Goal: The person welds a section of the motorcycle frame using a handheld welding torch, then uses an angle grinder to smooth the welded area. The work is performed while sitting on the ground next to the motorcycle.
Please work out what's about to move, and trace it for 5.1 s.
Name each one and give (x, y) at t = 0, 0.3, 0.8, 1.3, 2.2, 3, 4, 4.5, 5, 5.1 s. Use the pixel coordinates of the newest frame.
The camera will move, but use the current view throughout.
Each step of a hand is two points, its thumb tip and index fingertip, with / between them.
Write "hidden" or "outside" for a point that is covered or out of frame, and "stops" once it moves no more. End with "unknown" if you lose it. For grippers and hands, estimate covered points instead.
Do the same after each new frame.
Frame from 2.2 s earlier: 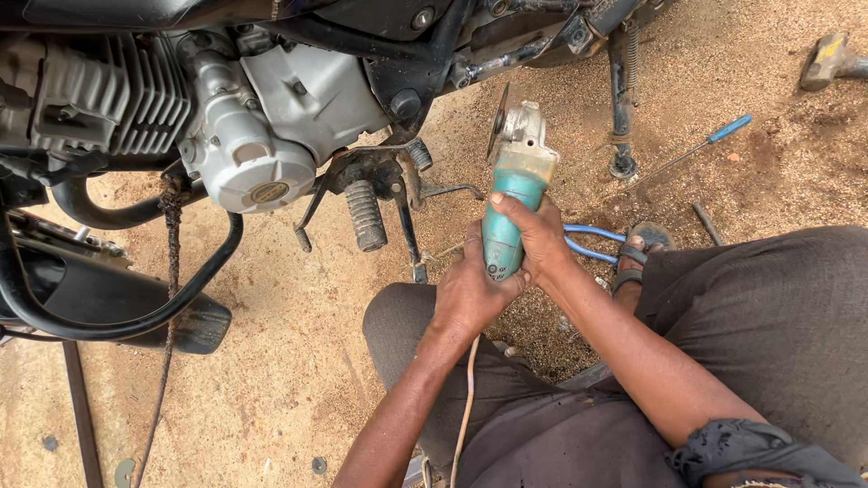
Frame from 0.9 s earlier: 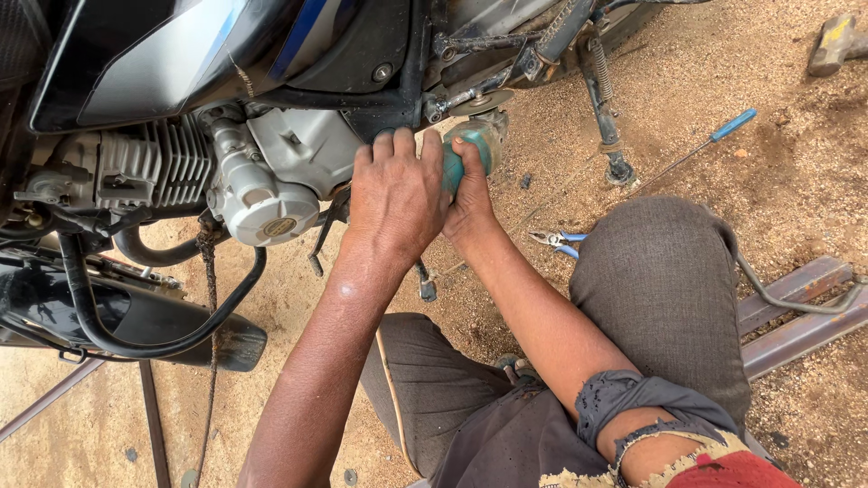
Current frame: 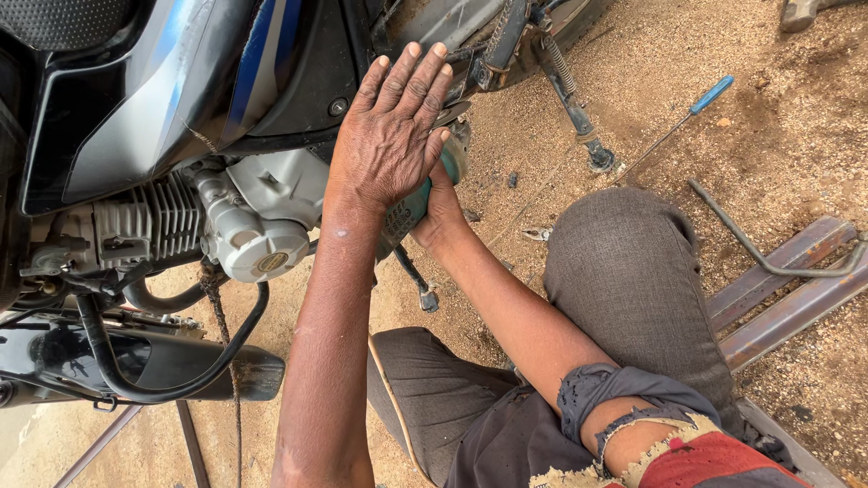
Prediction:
teal angle grinder: (437, 176) (430, 182) (428, 183) (435, 202) (426, 195) (457, 203) (450, 196) (447, 196) (457, 191) (464, 192)
left hand: (455, 131)/(445, 63) (443, 135)/(431, 71) (440, 142)/(427, 79) (403, 130)/(378, 70) (420, 155)/(400, 103) (473, 278)/(447, 235) (478, 265)/(436, 232) (475, 267)/(432, 233) (478, 263)/(440, 224) (487, 260)/(443, 221)
right hand: (433, 148)/(406, 151) (429, 156)/(405, 161) (429, 156)/(401, 158) (439, 185)/(425, 186) (421, 181)/(404, 176) (443, 209)/(458, 191) (436, 207)/(446, 193) (434, 208)/(444, 192) (436, 207)/(462, 181) (441, 207)/(475, 178)

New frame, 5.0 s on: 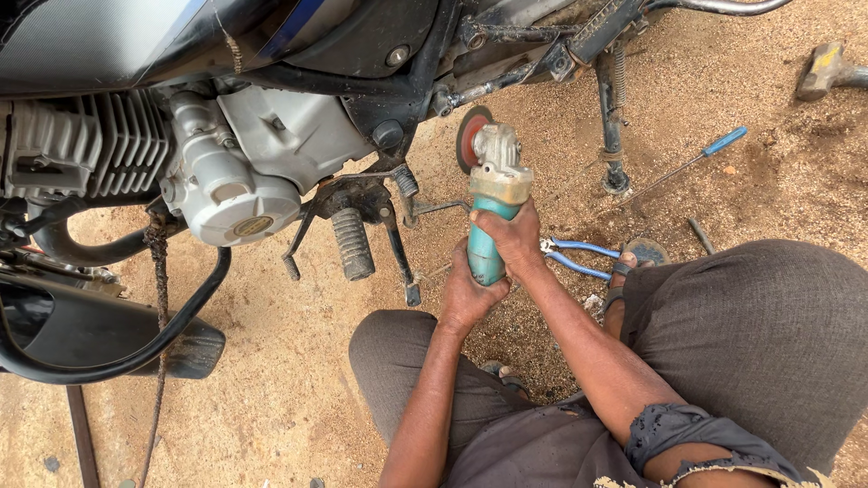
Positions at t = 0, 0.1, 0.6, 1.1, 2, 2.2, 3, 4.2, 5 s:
teal angle grinder: (495, 203) (500, 205) (502, 196) (500, 192) (494, 203) (503, 221) (489, 202) (483, 207) (481, 211)
left hand: (508, 285)/(466, 236) (514, 282)/(467, 231) (527, 274)/(487, 213) (525, 265)/(482, 207) (520, 271)/(472, 223) (521, 292)/(493, 250) (497, 288)/(440, 232) (486, 294)/(438, 242) (489, 298)/(438, 253)
right hand: (475, 220)/(499, 193) (476, 219)/(513, 191) (474, 214)/(519, 182) (472, 211)/(516, 181) (473, 222)/(506, 186) (496, 229)/(496, 205) (484, 209)/(453, 210) (475, 218)/(453, 214) (472, 226)/(454, 221)

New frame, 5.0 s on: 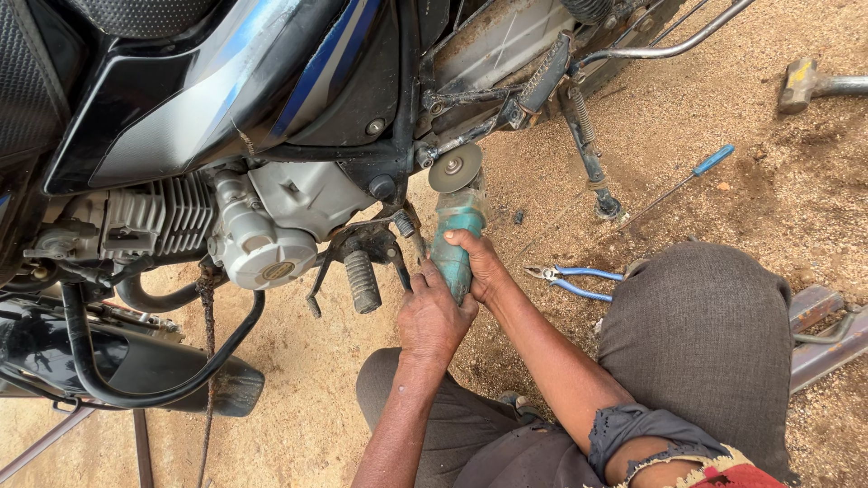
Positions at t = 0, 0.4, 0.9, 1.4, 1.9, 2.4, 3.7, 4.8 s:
teal angle grinder: (458, 224) (454, 222) (456, 223) (458, 223) (458, 232) (464, 232) (478, 232) (447, 186)
left hand: (468, 300)/(421, 261) (468, 299)/(419, 264) (475, 298)/(423, 264) (477, 297)/(422, 265) (479, 298)/(430, 277) (481, 299)/(438, 279) (502, 303)/(456, 279) (466, 265)/(418, 231)
right hand: (449, 236)/(440, 235) (444, 237)/(439, 235) (448, 238)/(444, 237) (447, 238)/(447, 235) (442, 251)/(449, 243) (445, 251)/(455, 242) (465, 250)/(473, 240) (444, 195)/(453, 194)

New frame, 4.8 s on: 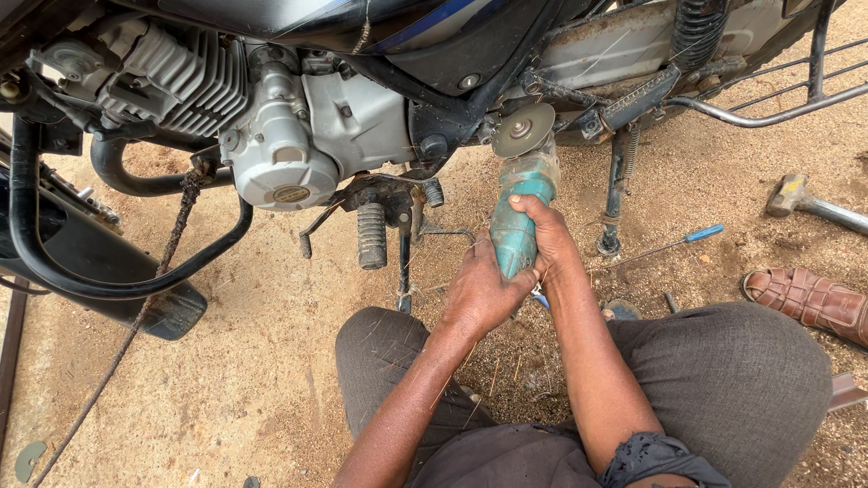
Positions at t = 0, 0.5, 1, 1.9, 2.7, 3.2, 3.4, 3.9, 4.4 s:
teal angle grinder: (523, 192) (522, 189) (525, 196) (518, 254) (522, 241) (526, 244) (522, 242) (523, 246) (518, 249)
left hand: (531, 278)/(478, 228) (529, 277)/(474, 228) (527, 264)/(492, 243) (640, 213)/(620, 132) (604, 207)/(570, 159) (577, 202)/(541, 152) (584, 207)/(549, 156) (572, 207)/(537, 164) (557, 212)/(520, 167)
right hand: (517, 201)/(510, 201) (516, 198)/(507, 201) (522, 188)/(509, 194) (545, 223)/(507, 214) (529, 213)/(501, 212) (534, 231)/(508, 232) (535, 220)/(504, 224) (534, 220)/(504, 224) (522, 232)/(501, 235)

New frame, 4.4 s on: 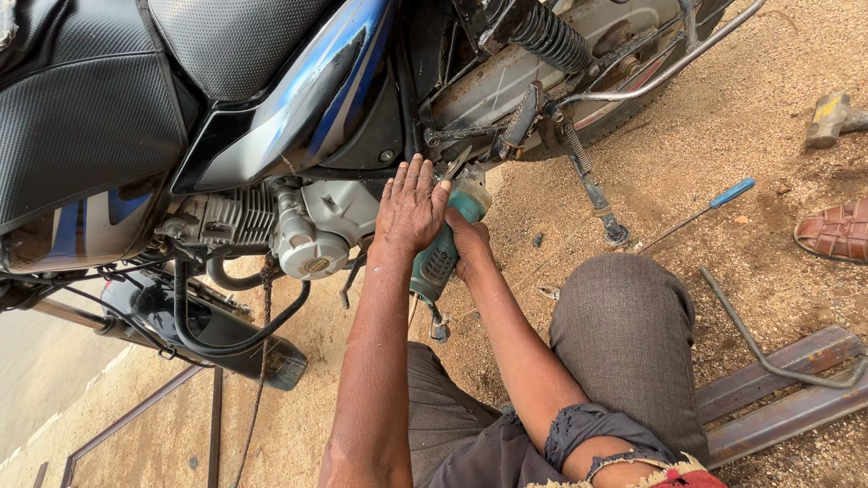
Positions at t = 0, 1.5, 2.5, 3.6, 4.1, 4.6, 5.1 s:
left hand: (445, 184)/(424, 162) (446, 193)/(425, 174) (484, 267)/(494, 217) (485, 268)/(496, 216) (492, 263)/(497, 215) stops
right hand: (445, 209)/(442, 217) (445, 215)/(442, 222) (482, 210)/(455, 219) (486, 209)/(460, 219) stops

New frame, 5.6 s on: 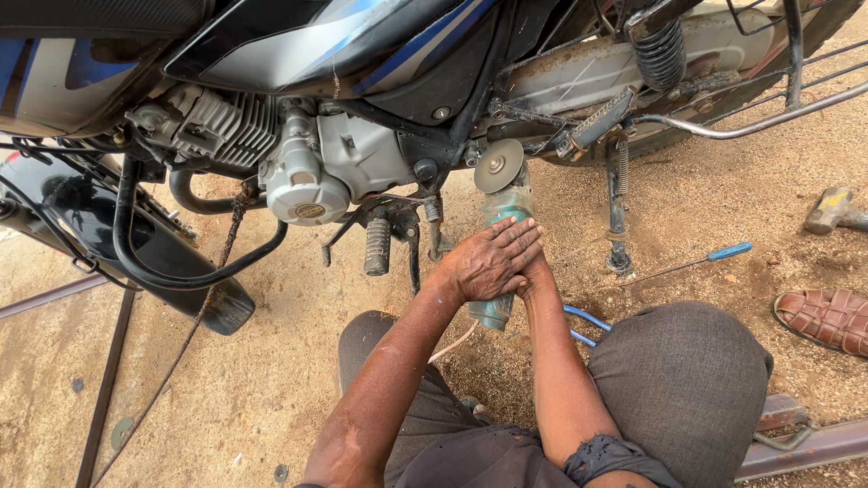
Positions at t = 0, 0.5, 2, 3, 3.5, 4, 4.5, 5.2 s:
teal angle grinder: (505, 222) (521, 224) (528, 214) (529, 220) (532, 219) (532, 221) (525, 221) (532, 212)
left hand: (530, 286)/(538, 239) (524, 268)/(485, 220) (533, 279)/(506, 242) (536, 280)/(507, 245) (538, 281)/(511, 244) (539, 281)/(511, 247) (541, 270)/(509, 230) (542, 274)/(511, 232)
right hand: (521, 226)/(500, 229) (519, 227)/(513, 215) (509, 229)/(527, 206) (510, 231)/(531, 208) (514, 233)/(537, 209) (514, 234)/(536, 210) (516, 223)/(532, 201) (515, 224)/(528, 200)

